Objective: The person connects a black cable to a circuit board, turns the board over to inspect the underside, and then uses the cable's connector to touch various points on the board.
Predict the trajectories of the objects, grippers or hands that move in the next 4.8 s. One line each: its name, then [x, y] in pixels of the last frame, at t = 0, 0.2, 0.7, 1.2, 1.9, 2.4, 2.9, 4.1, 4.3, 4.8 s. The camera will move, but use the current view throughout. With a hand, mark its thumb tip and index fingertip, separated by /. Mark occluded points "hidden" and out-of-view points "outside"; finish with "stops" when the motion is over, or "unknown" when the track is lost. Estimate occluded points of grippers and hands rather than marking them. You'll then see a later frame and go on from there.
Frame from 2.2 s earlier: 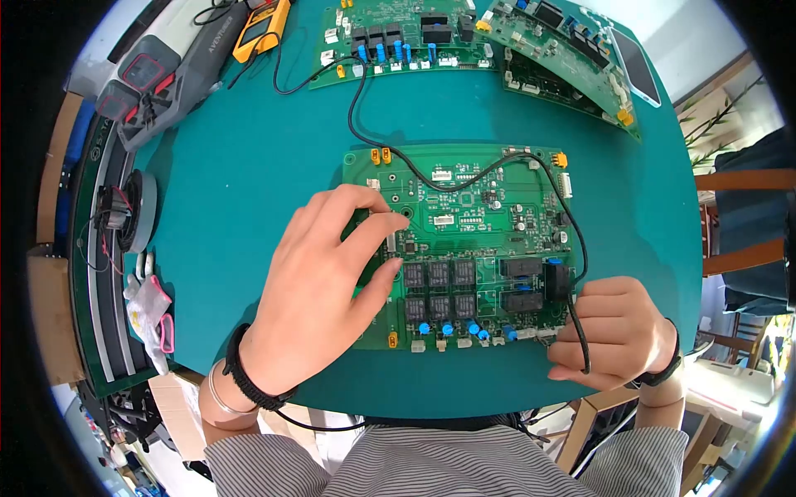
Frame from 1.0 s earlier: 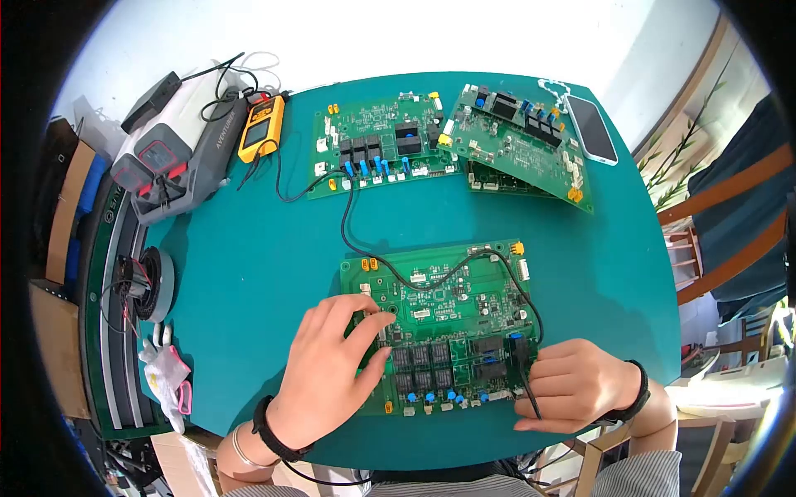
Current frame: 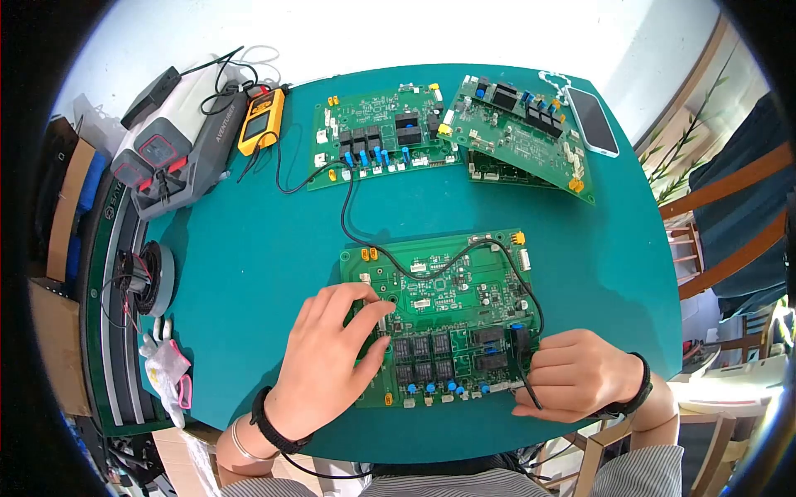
right hand: [511, 408]/[534, 396] [511, 414]/[533, 401] [512, 410]/[528, 395] [513, 406]/[528, 393] [516, 400]/[534, 394] [519, 393]/[535, 390] [511, 402]/[522, 390] stops

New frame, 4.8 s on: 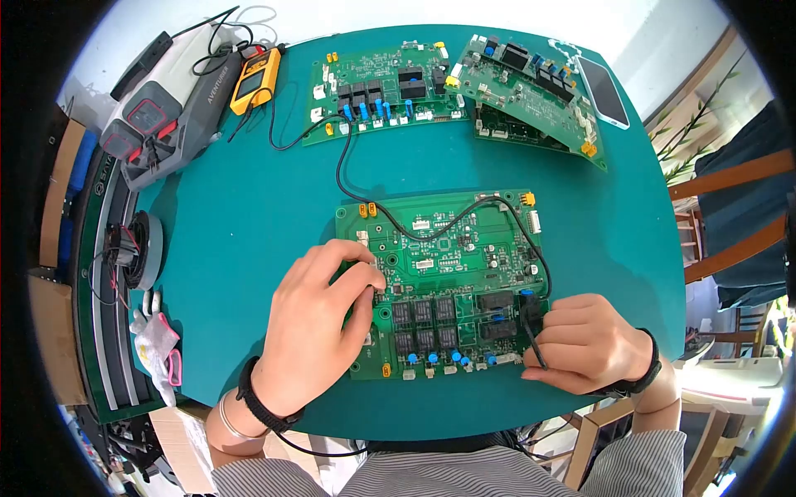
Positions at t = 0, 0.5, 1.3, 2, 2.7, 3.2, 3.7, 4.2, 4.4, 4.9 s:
right hand: [519, 373]/[542, 361] [521, 378]/[543, 365] [524, 368]/[536, 363] [525, 362]/[537, 359] [531, 357]/[540, 355] [526, 360]/[539, 356] [520, 371]/[540, 360] [516, 380]/[538, 365] stops

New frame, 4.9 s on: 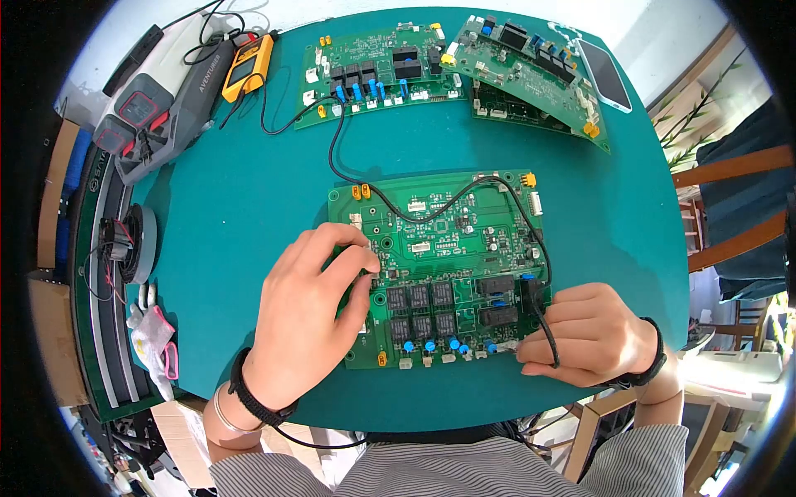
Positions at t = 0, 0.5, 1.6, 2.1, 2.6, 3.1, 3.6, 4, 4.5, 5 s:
right hand: [518, 367]/[539, 354] [518, 366]/[540, 353] [518, 370]/[535, 352] [521, 365]/[539, 350] [509, 369]/[533, 356] [456, 374]/[480, 354] [456, 378]/[479, 356] [467, 376]/[482, 355] [475, 379]/[487, 358] [458, 380]/[482, 362]

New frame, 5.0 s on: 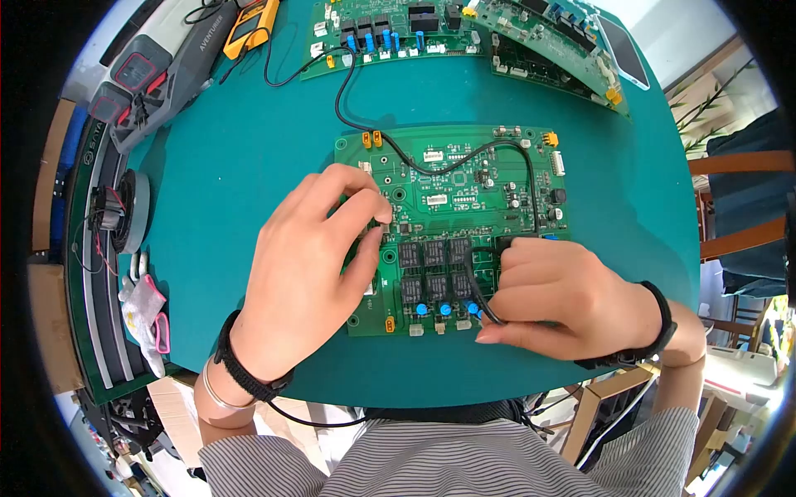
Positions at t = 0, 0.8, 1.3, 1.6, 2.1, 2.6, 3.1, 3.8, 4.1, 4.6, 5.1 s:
black cable: [469, 157] [476, 156] [476, 145] [470, 147] [476, 145] [477, 140] [486, 137] [480, 135] stops
green circuit board: [450, 225] [456, 228] [456, 228] [456, 228] [456, 225] [455, 223] [473, 210] [468, 212] stops
left hand: [360, 235]/[372, 219] [445, 337]/[461, 315] [441, 312]/[449, 305] [437, 311]/[448, 304] [437, 323]/[432, 317] [415, 306]/[410, 293] [429, 310]/[428, 302] [430, 329]/[424, 318] [428, 323]/[425, 313] [431, 337]/[439, 311] [431, 344]/[439, 324]
right hand: [479, 349]/[505, 329] [472, 348]/[480, 339] [567, 275]/[564, 267] [533, 288]/[540, 271] [524, 330]/[502, 262] [522, 318]/[505, 268] [545, 300]/[529, 251] [540, 303]/[520, 254] [545, 305]/[538, 282] [546, 306]/[559, 289] [544, 307]/[557, 287]

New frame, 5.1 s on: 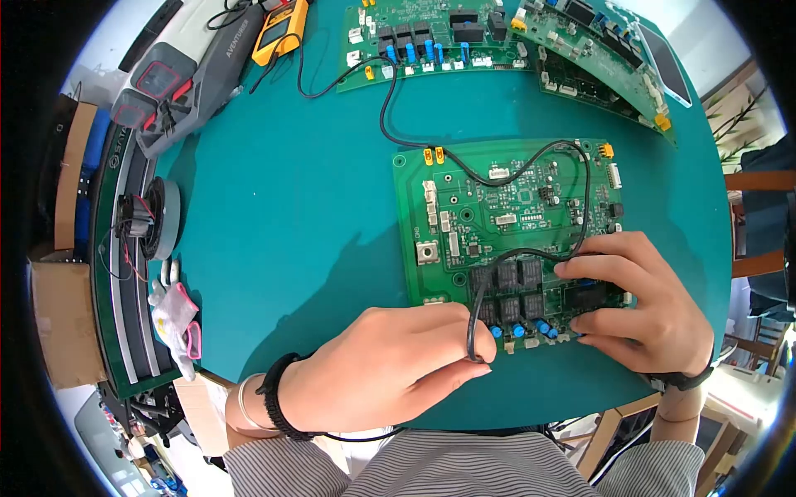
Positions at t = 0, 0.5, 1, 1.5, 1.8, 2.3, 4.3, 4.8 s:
left hand: [472, 378]/[483, 360] [478, 379]/[493, 367] [474, 383]/[499, 372] [478, 382]/[505, 365] [475, 374]/[496, 360] [476, 369]/[498, 355] [477, 365]/[490, 353] [480, 369]/[497, 356]

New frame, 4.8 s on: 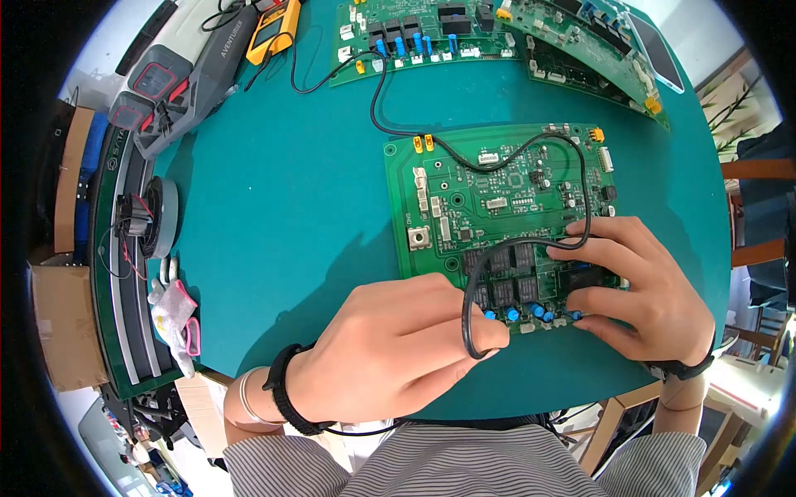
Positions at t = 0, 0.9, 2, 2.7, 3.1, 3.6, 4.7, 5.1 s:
left hand: [474, 354]/[490, 339] [474, 360]/[499, 340] [469, 366]/[501, 346] [474, 368]/[501, 347] [446, 344]/[471, 333] [442, 327]/[456, 320] [445, 319]/[462, 313] [440, 316]/[460, 310]

